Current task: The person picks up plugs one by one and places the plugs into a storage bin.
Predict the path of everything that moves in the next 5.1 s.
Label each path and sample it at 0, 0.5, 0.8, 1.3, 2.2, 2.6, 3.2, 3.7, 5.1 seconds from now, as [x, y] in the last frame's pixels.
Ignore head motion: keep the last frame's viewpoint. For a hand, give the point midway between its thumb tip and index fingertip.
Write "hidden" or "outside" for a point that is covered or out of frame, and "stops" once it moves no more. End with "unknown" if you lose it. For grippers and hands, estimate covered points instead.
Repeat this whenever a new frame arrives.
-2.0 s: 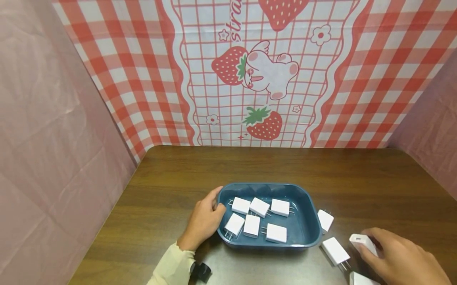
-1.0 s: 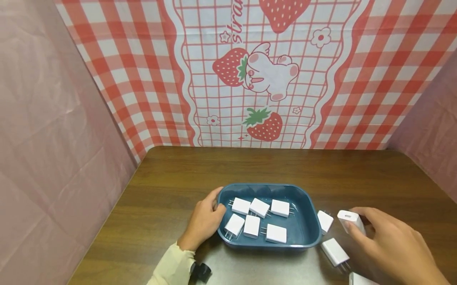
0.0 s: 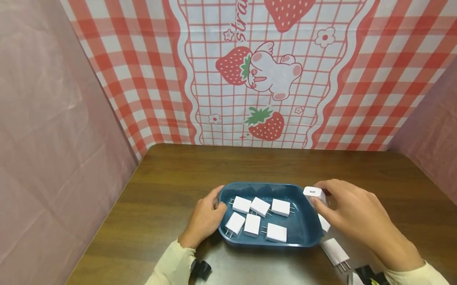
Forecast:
white USB charger plug: [314, 196] [283, 191] [263, 195] [263, 203] [284, 223] stops
right hand: [316, 194] [286, 194] [266, 197] [264, 205] [264, 201] [274, 202] [302, 201] [322, 217] [330, 251]

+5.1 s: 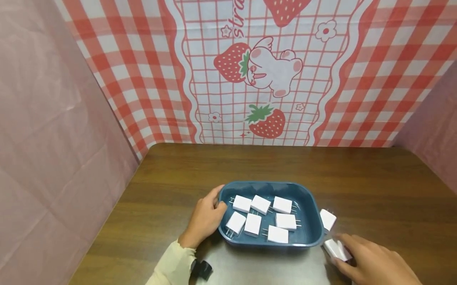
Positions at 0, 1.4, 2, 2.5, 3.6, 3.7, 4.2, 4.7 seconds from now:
white USB charger plug: [336, 250] [336, 250] [342, 247] [344, 241] [330, 215] [327, 213] [303, 202] [289, 195]
right hand: [333, 251] [332, 251] [337, 247] [340, 237] [329, 211] [326, 210] [303, 200] [288, 194]

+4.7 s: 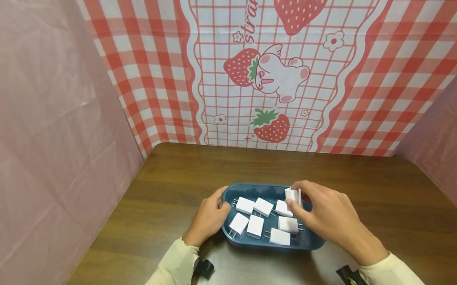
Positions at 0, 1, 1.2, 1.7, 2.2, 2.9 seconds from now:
white USB charger plug: [293, 198] [259, 198] [255, 201] [246, 201] [239, 209] [240, 212]
right hand: [293, 197] [257, 198] [253, 201] [245, 200] [241, 200] [276, 199]

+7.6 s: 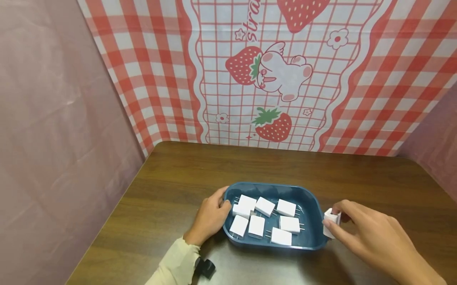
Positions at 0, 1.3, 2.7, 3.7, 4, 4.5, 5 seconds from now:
white USB charger plug: [331, 222] [278, 208] [275, 216] stops
right hand: [330, 220] [276, 209] [277, 201] [314, 201] [327, 206] [330, 216] [326, 219]

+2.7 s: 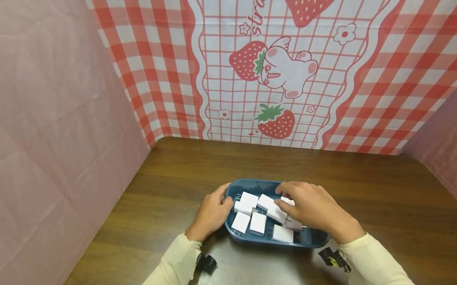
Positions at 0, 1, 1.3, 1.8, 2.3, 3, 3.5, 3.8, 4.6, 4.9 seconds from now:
white USB charger plug: [334, 224] [334, 224] [334, 224] [333, 222] [334, 223] [338, 222] [341, 224] [345, 225] [348, 210] [335, 205]
right hand: [280, 199] [317, 199] [331, 205] [333, 215] [328, 217] [332, 221] [338, 224] [341, 224] [344, 205] [334, 203]

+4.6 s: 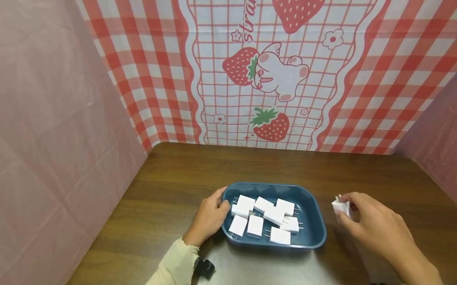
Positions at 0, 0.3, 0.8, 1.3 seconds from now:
white USB charger plug: [341, 209] [329, 205] [299, 195] [269, 195]
right hand: [338, 205] [328, 202] [300, 194] [271, 196]

